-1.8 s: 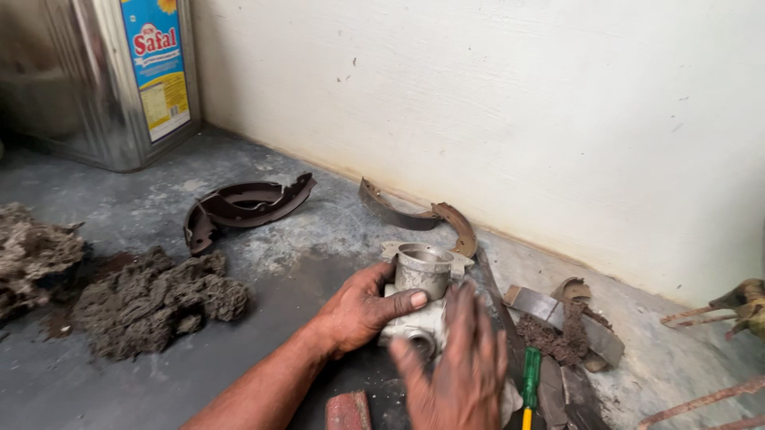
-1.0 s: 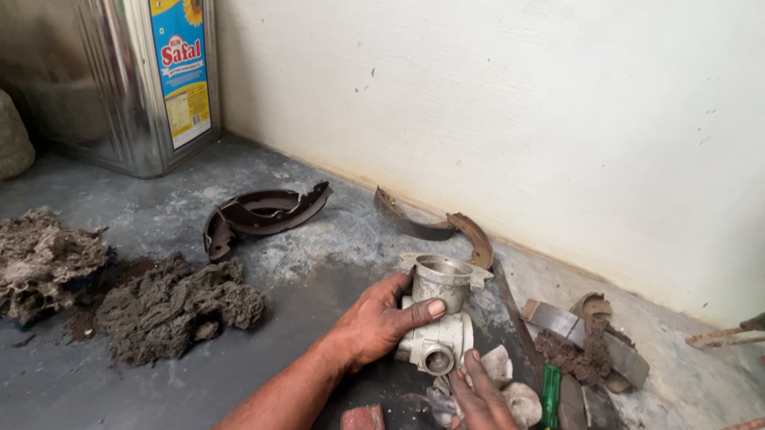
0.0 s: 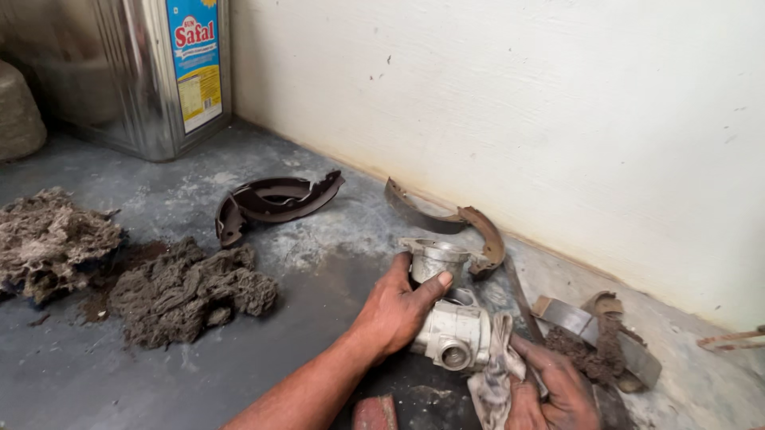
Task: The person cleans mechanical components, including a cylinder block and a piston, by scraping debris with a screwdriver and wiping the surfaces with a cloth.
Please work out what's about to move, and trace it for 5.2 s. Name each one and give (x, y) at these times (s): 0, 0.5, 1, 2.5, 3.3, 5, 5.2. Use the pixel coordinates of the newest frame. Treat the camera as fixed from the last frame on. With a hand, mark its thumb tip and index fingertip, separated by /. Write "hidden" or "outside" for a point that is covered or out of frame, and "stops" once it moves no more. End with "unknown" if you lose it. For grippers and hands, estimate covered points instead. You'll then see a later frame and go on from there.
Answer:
silver cylindrical cover with mounting lugs: (438, 263) (436, 259) (436, 253) (481, 245) (450, 231) (416, 236) (421, 236)
silver cylinder block with square port: (453, 336) (453, 325) (452, 319) (472, 316) (458, 315) stops
dirty whitish wiping cloth: (496, 376) (476, 378) (469, 360) (452, 361) (468, 365) hidden (538, 336)
left hand: (448, 276)/(413, 257) (447, 273)/(413, 255) (446, 268)/(418, 256) (487, 254)/(461, 252) (452, 236)/(447, 224) (378, 214)/(415, 235) (386, 212)/(419, 235)
right hand: (522, 362)/(519, 340) (478, 350)/(487, 345) (475, 351)/(482, 332) (448, 363)/(452, 346) (461, 341)/(477, 317) unknown

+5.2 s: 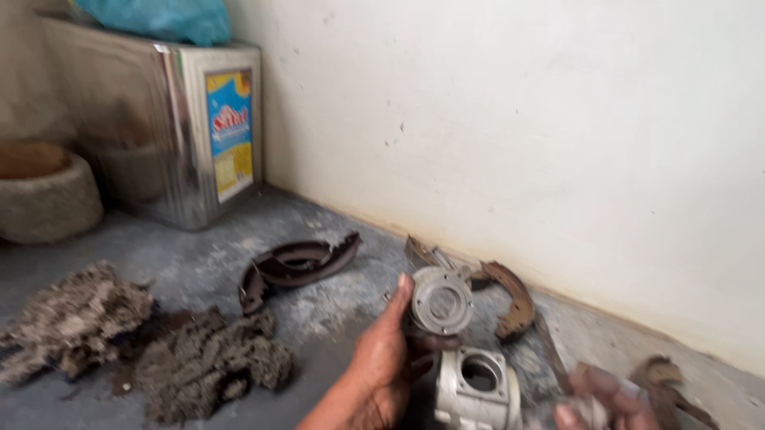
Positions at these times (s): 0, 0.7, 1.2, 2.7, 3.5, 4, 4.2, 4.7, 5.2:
silver cylindrical cover with mounting lugs: (441, 301) (447, 308) (455, 308) (456, 316) (456, 319) (460, 317) (462, 317) (460, 311) (454, 311)
silver cylinder block with square port: (477, 389) (477, 389) (469, 388) (478, 414) (486, 411) (484, 408) (490, 407) (473, 386) (479, 389)
dirty whitish wiping cloth: (578, 414) (491, 428) outside outside outside outside outside outside outside
left hand: (403, 278)/(440, 299) (403, 296)/(452, 315) (415, 306)/(445, 322) (427, 316)/(458, 331) (427, 318)/(456, 331) (428, 315)/(458, 330) (428, 316)/(460, 333) (425, 315)/(449, 321) (424, 315)/(449, 323)
right hand: (585, 407)/(641, 372) (492, 371)/(493, 344) (490, 380)/(508, 343) (515, 429)/(491, 388) (547, 397)/(552, 381) (528, 385)/(511, 364) (539, 387)/(522, 366) (502, 384)/(510, 353) (513, 385)/(520, 382)

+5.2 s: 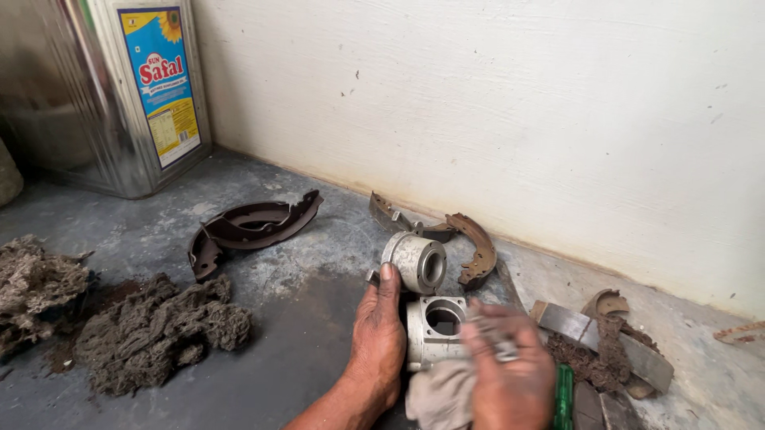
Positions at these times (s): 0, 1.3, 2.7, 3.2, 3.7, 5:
silver cylindrical cover with mounting lugs: (415, 262) (413, 263) (431, 277) (442, 290) (435, 289) (414, 278)
silver cylinder block with square port: (439, 332) (452, 333) (441, 325) (436, 345) (431, 349) (381, 367)
dirty whitish wiping cloth: (445, 393) (478, 377) (430, 383) (435, 396) (432, 399) (444, 333)
left hand: (383, 267)/(411, 275) (393, 256)/(421, 263) (429, 290)/(418, 270) (433, 316)/(434, 289) (429, 299)/(426, 282) (391, 273)/(417, 274)
right hand: (473, 327)/(481, 323) (484, 314)/(485, 306) (428, 327)/(483, 293) (446, 322)/(499, 281) (442, 327)/(456, 294) (434, 359)/(451, 316)

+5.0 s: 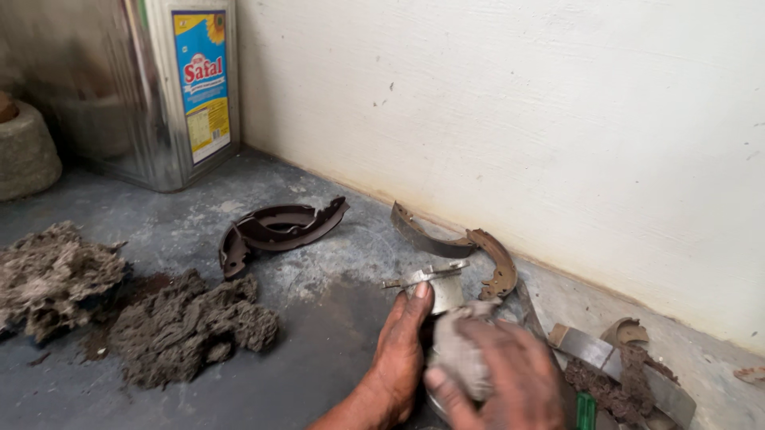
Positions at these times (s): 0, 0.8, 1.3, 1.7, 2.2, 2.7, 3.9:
silver cylindrical cover with mounting lugs: (439, 289) (437, 296) (448, 289) (421, 272) (419, 257) (432, 255) (465, 266)
dirty whitish wiping cloth: (465, 346) (549, 364) (533, 380) (571, 333) (442, 280) (529, 311) (553, 348)
left hand: (419, 282)/(440, 285) (427, 289)/(430, 284) (428, 287)/(438, 289) (399, 264)/(434, 275) (412, 262)/(453, 274) (403, 244)/(443, 264) (467, 277)/(465, 295)
right hand: (454, 371)/(473, 330) (571, 339)/(562, 321) (463, 375)/(475, 352) (565, 313)/(583, 300) (438, 293)/(452, 246) (565, 277)/(532, 269) (522, 351)/(545, 304)

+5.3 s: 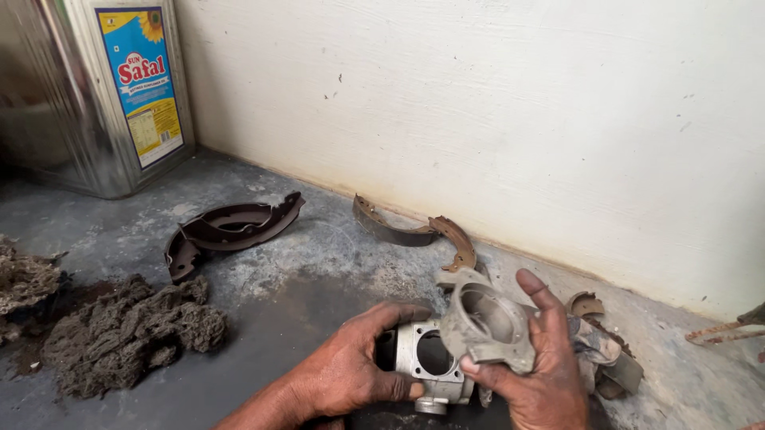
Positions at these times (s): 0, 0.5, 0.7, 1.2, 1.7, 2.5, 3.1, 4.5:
silver cylindrical cover with mounting lugs: (488, 322) (485, 307) (494, 308) (515, 307) (516, 308) (474, 291) (472, 294) (498, 288)
silver cylinder block with square port: (433, 363) (425, 368) (431, 368) (432, 367) (420, 349) (422, 355) (419, 353) (417, 345)
left hand: (421, 388)/(426, 314) (422, 348)/(425, 318) (425, 365)/(418, 323) (421, 381)/(427, 335) (413, 368)/(418, 308) (415, 356)/(418, 314) (413, 345)/(412, 309) (407, 409)/(417, 293)
right hand: (466, 356)/(517, 277) (514, 316)/(495, 297) (527, 310)/(500, 300) (560, 303)/(505, 301) (557, 307)/(505, 303) (499, 302)/(476, 286) (497, 302)/(469, 288) (511, 311)/(514, 269)

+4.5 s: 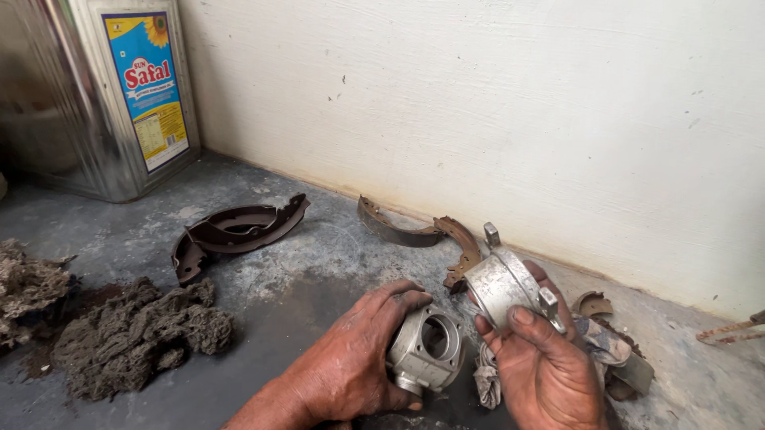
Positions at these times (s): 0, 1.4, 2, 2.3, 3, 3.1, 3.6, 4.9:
silver cylindrical cover with mounting lugs: (507, 290) (511, 291) (478, 308) (474, 311) (467, 305) (467, 303) (460, 303) (487, 284)
silver cylinder block with square port: (427, 349) (411, 320) (432, 350) (436, 359) (436, 357) (437, 354) (433, 353) (436, 347)
left hand: (416, 414)/(425, 295) (401, 284)/(399, 311) (438, 401)/(415, 299) (443, 409)/(421, 302) (448, 405)/(420, 302) (448, 403)/(421, 299) (446, 392)/(419, 295) (446, 398)/(417, 291)
right hand: (521, 313)/(522, 271) (536, 310)/(514, 286) (476, 331)/(508, 276) (473, 334)/(510, 280) (459, 333)/(505, 271) (456, 330)/(504, 270) (455, 330)/(505, 267) (495, 306)/(512, 266)

